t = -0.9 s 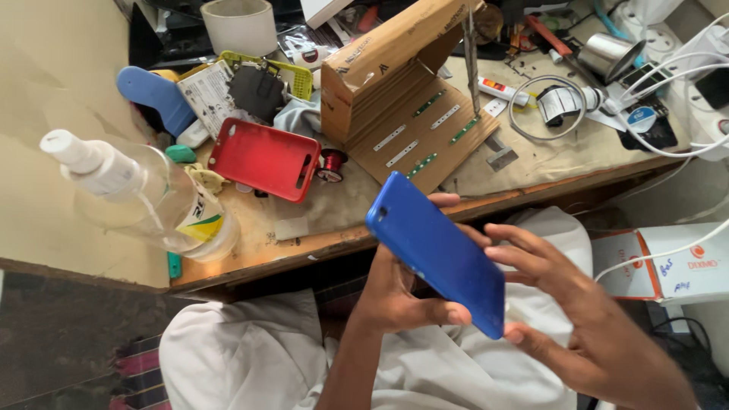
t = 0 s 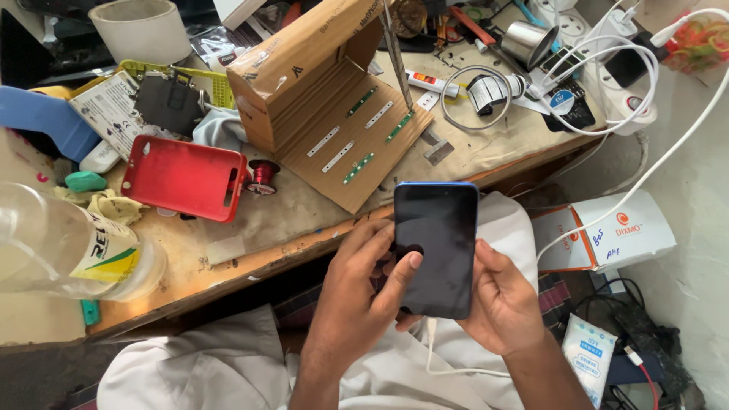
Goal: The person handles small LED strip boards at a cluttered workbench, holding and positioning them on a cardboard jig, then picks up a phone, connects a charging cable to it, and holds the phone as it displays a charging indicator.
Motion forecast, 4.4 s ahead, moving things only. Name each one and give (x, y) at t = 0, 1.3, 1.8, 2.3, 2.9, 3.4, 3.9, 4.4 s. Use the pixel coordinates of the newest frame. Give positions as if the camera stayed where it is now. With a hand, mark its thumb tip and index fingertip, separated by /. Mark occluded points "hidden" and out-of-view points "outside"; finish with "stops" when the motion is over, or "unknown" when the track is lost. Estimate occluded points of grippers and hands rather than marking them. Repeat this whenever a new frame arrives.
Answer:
blue smartphone: (435, 249) (539, 68) (484, 19) (474, 17) (465, 71) (482, 76) stops
white charging cable: (431, 359) (541, 204) (517, 158) (520, 156) (481, 194) (475, 205) stops
left hand: (419, 256)/(413, 229) (383, 233)/(386, 219) (371, 232)/(373, 217) (367, 228)/(371, 218) (369, 231)/(371, 220) stops
right hand: (485, 242)/(426, 239) (586, 39)/(516, 57) (512, 6)/(479, 9) (499, 13)/(477, 11) (489, 82)/(467, 62) (498, 95)/(481, 67) (473, 119)/(484, 67) (473, 121)/(485, 67)

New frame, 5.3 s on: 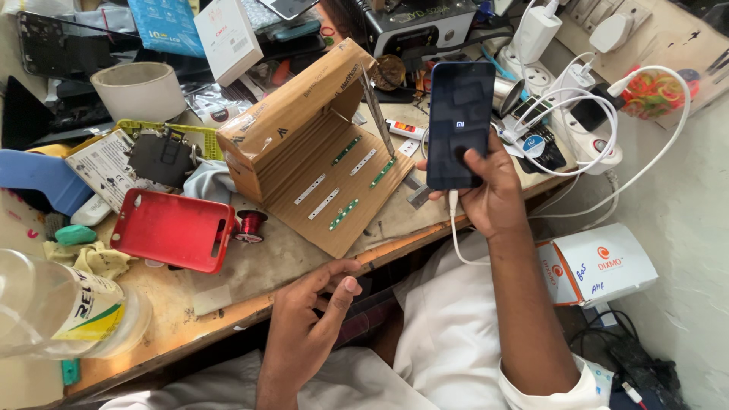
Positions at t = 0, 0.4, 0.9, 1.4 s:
blue smartphone: (459, 125) (474, 131) (490, 147) (475, 177)
white charging cable: (457, 249) (438, 253) (442, 267) (438, 297)
right hand: (468, 152)/(459, 120) (513, 132)/(456, 114) (532, 150)/(468, 136) (524, 179)/(452, 161)

